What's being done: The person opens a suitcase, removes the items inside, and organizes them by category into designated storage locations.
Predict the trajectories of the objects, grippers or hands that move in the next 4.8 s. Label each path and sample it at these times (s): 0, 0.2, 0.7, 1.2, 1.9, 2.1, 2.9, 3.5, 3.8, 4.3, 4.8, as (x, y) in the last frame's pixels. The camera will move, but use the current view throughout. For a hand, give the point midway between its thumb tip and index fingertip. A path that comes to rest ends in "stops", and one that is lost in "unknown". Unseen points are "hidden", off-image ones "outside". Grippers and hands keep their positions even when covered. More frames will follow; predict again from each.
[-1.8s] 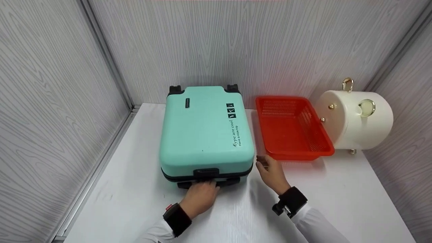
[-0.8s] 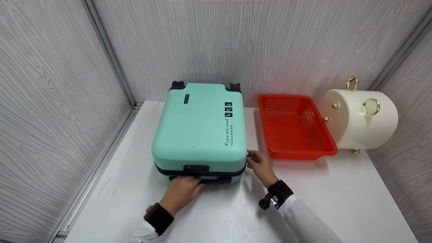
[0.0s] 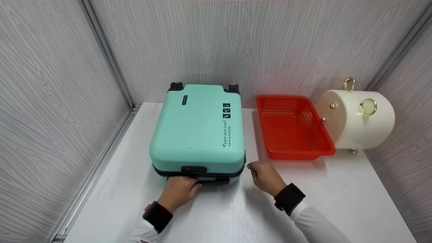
left hand: (196, 182) (196, 182) (197, 181) (197, 181) (205, 184) (209, 183) (203, 180) (163, 180) (153, 178) (145, 164) (149, 149)
right hand: (246, 166) (244, 175) (221, 183) (211, 187) (215, 156) (218, 152) unknown

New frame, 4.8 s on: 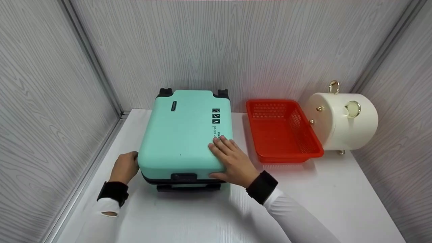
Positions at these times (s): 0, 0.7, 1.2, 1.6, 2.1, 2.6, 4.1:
left hand: (138, 157) (135, 144) (146, 146) (147, 153) (164, 170) (152, 139) (139, 124)
right hand: (207, 157) (205, 157) (206, 158) (211, 158) (225, 149) (219, 157) (222, 156)

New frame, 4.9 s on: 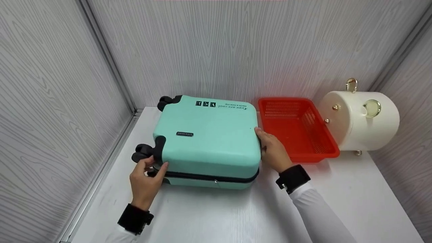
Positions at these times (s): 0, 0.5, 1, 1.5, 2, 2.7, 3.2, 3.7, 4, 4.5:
left hand: (158, 157) (160, 160) (195, 175) (221, 182) (212, 187) (158, 183) (149, 165) (144, 139) (156, 146) (167, 165)
right hand: (254, 132) (225, 157) (230, 151) (230, 152) (230, 152) (230, 151) (229, 152) (228, 152) (228, 150) (235, 144)

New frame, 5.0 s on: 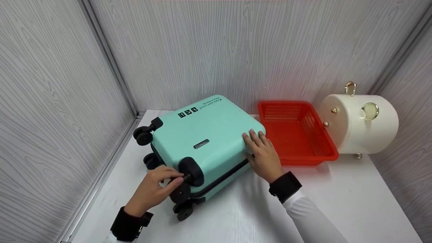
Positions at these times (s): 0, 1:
left hand: (180, 174) (146, 126)
right hand: (242, 141) (196, 170)

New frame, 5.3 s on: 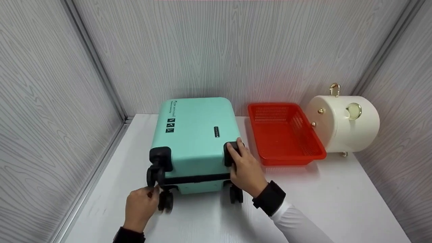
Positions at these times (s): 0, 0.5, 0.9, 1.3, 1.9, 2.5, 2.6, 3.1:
mint green wheeled suitcase: (196, 144) (196, 144) (197, 144) (197, 143) (197, 143) (195, 142) (193, 142) (185, 135)
left hand: (153, 189) (147, 171) (145, 166) (136, 153) (185, 166) (190, 164) (186, 162) (164, 151)
right hand: (228, 150) (228, 150) (228, 149) (234, 162) (231, 160) (219, 162) (217, 162) (215, 164)

